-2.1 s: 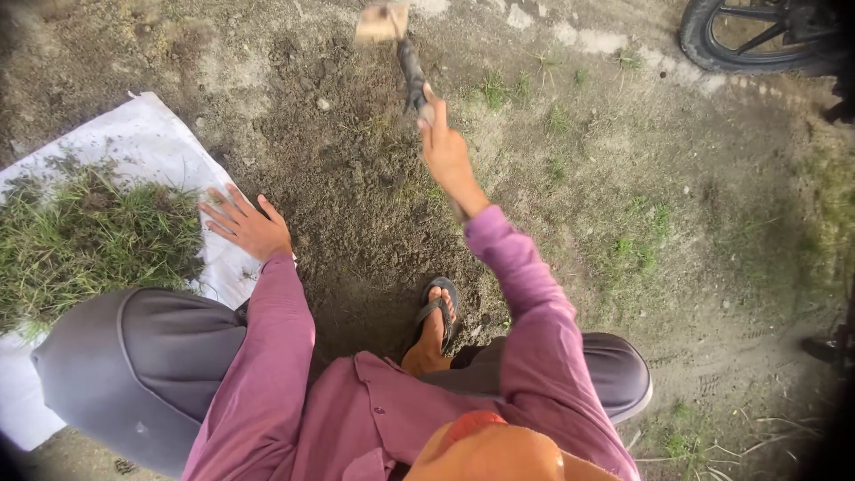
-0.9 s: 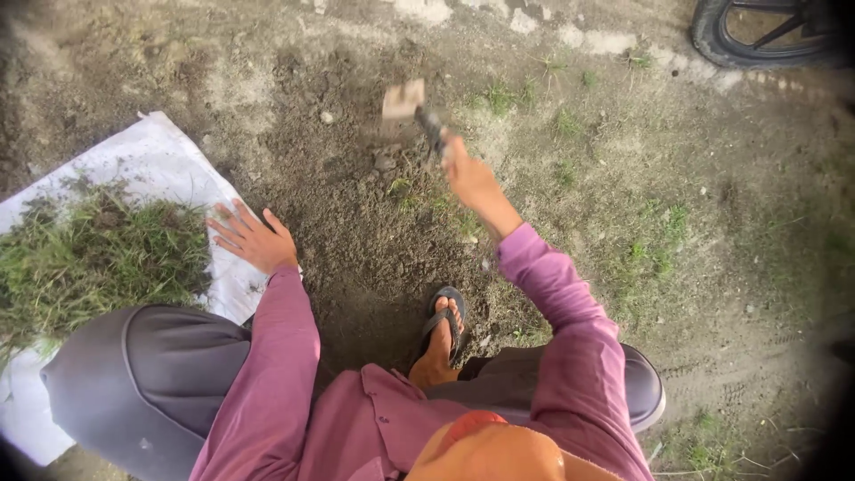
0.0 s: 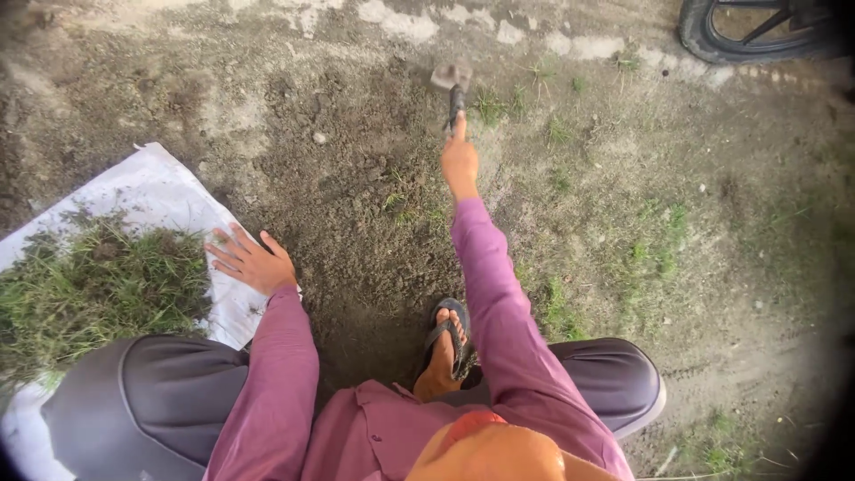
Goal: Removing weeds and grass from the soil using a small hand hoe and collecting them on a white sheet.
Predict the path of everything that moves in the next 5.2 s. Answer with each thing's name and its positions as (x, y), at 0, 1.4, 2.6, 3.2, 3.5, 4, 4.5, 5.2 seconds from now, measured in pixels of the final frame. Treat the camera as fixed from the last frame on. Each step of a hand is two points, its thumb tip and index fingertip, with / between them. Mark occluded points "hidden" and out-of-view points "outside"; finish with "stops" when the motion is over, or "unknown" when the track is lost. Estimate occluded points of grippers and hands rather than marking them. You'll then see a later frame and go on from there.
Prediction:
small hand hoe with wooden handle: (456, 118) (451, 104) (450, 152) (417, 152) (448, 127) (437, 150) (420, 147) (455, 238)
left hand: (261, 232)/(227, 221) (262, 229)/(229, 219) (268, 228)/(231, 218) (266, 223)/(230, 213) (265, 223)/(231, 214) (268, 225)/(234, 215) (266, 227)/(231, 218) (280, 237)/(257, 224)
right hand: (447, 134)/(464, 107) (453, 131)/(467, 104) (445, 171)/(459, 144) (416, 164)/(426, 153) (449, 131)/(458, 126) (437, 160)/(449, 148) (417, 169)/(431, 150) (445, 244)/(462, 226)

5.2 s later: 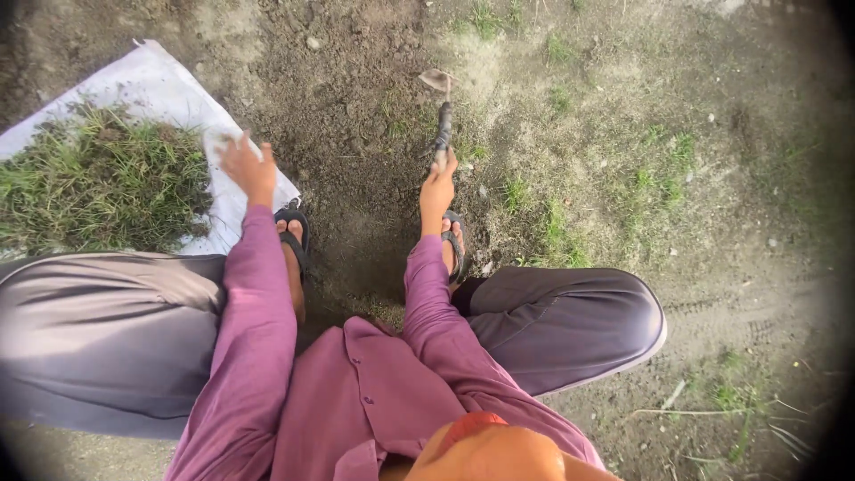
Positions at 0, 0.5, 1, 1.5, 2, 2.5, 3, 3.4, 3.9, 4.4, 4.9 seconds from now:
small hand hoe with wooden handle: (442, 142) (438, 125) stops
small clump of grass and soil: (398, 126) (394, 132) (390, 138) (372, 129) (290, 140) hidden hidden hidden hidden hidden hidden
left hand: (268, 143)/(245, 128) (373, 185)/(374, 164) (333, 164)/(320, 152) (315, 130)/(312, 134) (269, 130)/(265, 129) (261, 173)/(225, 153) (241, 129)/(239, 110) (232, 109)/(233, 107) (288, 155)/(247, 127) (303, 166)/(253, 154) (307, 165)/(254, 158)
right hand: (434, 163)/(452, 145) (373, 111)/(374, 75) (385, 145)/(393, 128) (355, 130)/(358, 113) (300, 138)/(289, 125) (404, 111)/(400, 99) (396, 110)/(395, 94) (366, 98)/(371, 91) (386, 72)/(392, 71) (314, 87)/(324, 89) (400, 94)/(401, 92)

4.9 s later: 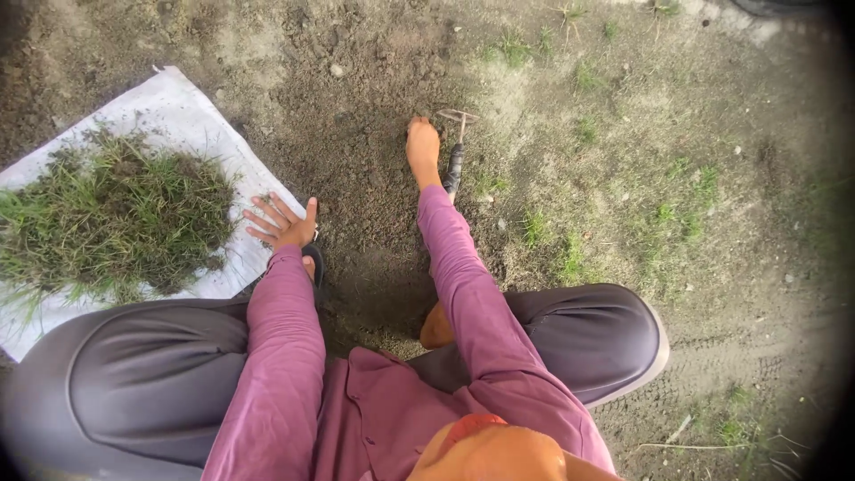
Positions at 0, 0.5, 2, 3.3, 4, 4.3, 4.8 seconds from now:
small hand hoe with wooden handle: (453, 178) (453, 178) (453, 178) (474, 198) (538, 194) (547, 223) (496, 210)
left hand: (318, 200)/(267, 191) (318, 205)/(265, 190) (330, 212)/(278, 201) (340, 198)/(290, 190) unknown
right hand: (413, 127)/(414, 125) (380, 132)/(381, 129) (402, 199)/(410, 202) (450, 202)/(470, 189) (485, 228)/(500, 221) (488, 235)/(504, 222) (482, 224)/(496, 209)

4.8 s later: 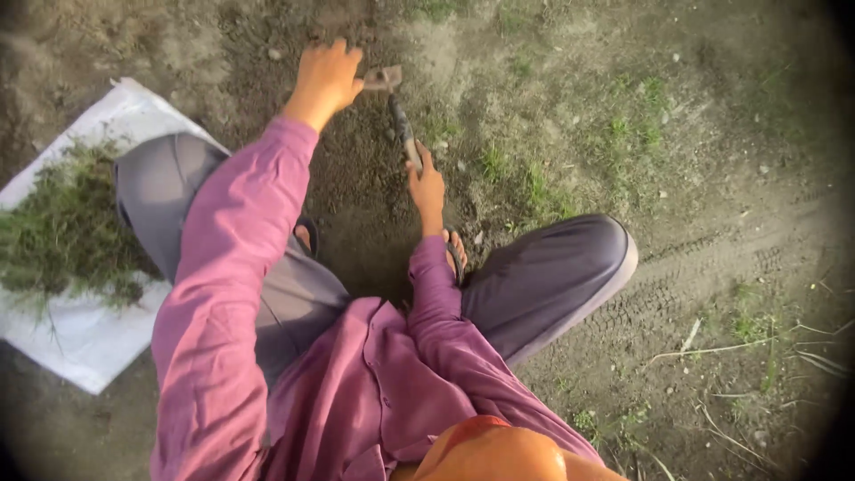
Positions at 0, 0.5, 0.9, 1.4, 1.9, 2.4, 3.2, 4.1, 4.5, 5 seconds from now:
small hand hoe with wooden handle: (406, 136) (386, 90) (415, 169) (396, 114) stops
small weed tuft with muddy roots: hidden (392, 137) hidden hidden hidden hidden (391, 125) (359, 108) hidden hidden
left hand: (360, 84)/(355, 55) (324, 108)/(326, 97) (308, 113)/(308, 98) (317, 92)/(315, 77) (302, 83)/(302, 44) (308, 73)/(305, 43) (327, 92)/(316, 70) (353, 112)/(354, 108) (306, 104)/(311, 91) (308, 107)/(310, 85)
right hand: (407, 160)/(418, 142) (396, 117)/(399, 91) (424, 197)/(431, 175) (336, 90)/(334, 78) (266, 136)/(260, 133) (391, 164)/(394, 155) (389, 123)/(394, 123) (384, 109)/(378, 111) (396, 159)/(394, 156) (236, 183)/(226, 166)

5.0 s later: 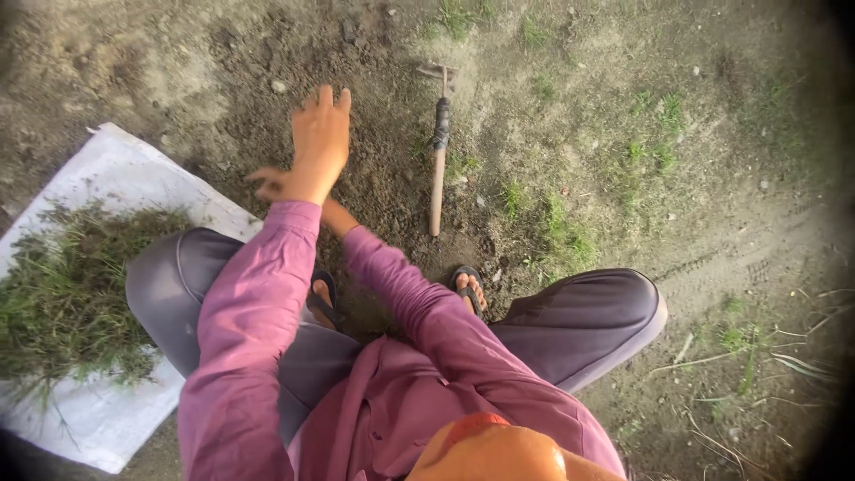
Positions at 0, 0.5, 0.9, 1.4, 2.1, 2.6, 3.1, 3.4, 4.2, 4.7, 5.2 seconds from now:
small hand hoe with wooden handle: (441, 139) (441, 139) (441, 139) (441, 139) (441, 139) (441, 139) (448, 108) (440, 113) (425, 135) (430, 132) (436, 109)
left hand: (336, 123)/(339, 101) (354, 138)/(339, 109) (355, 138)/(339, 110) (355, 139)/(339, 109) (351, 136)/(336, 111) (330, 118)/(338, 95) (329, 104)/(333, 98) (324, 97)/(331, 83) (338, 96)/(339, 85) (335, 88)/(360, 54) (340, 87)/(356, 62)
right hand: (256, 196)/(245, 179) (374, 107)/(385, 93) (397, 98)/(395, 99) (381, 105)/(408, 96) (401, 80)/(402, 91) (307, 194)/(311, 164) (444, 136)/(460, 127) (457, 134)/(454, 108) (440, 136)/(439, 125) (447, 141)/(444, 127) (446, 132)/(449, 116)

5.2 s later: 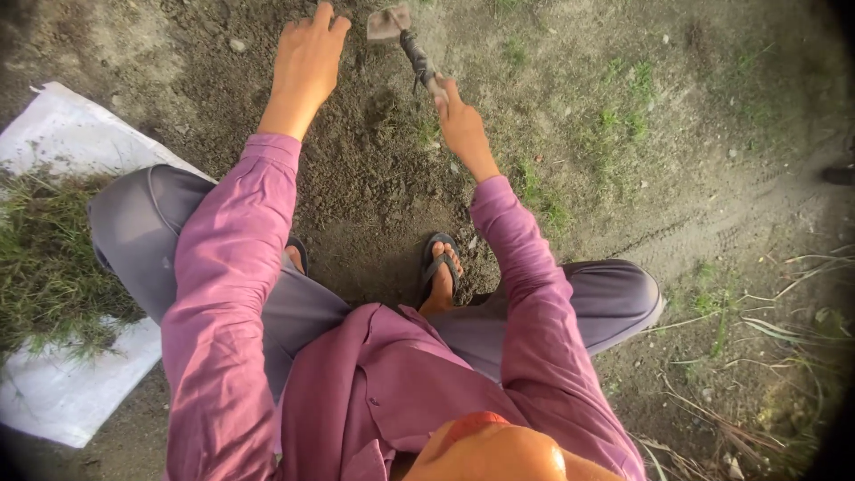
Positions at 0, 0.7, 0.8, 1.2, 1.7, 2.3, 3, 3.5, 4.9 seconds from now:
small hand hoe with wooden handle: (426, 75) (447, 96) (445, 81) (434, 83) (432, 107) (430, 125) (442, 132) (429, 106) (445, 121)
left hand: (325, 51)/(342, 23) (333, 55)/(352, 39) (333, 55)/(350, 36) (325, 49)/(346, 32) (325, 47)/(343, 31) (325, 54)/(343, 38) (302, 113)/(316, 91) (316, 118)/(322, 96) (318, 111)/(331, 80)
right hand: (437, 101)/(439, 84) (463, 114)/(463, 103) (452, 111)/(453, 97) (444, 112)/(445, 98) (446, 126)/(446, 113) (451, 146)/(449, 130) (453, 163)/(453, 143) (442, 147)/(444, 128) (438, 163)/(451, 146)

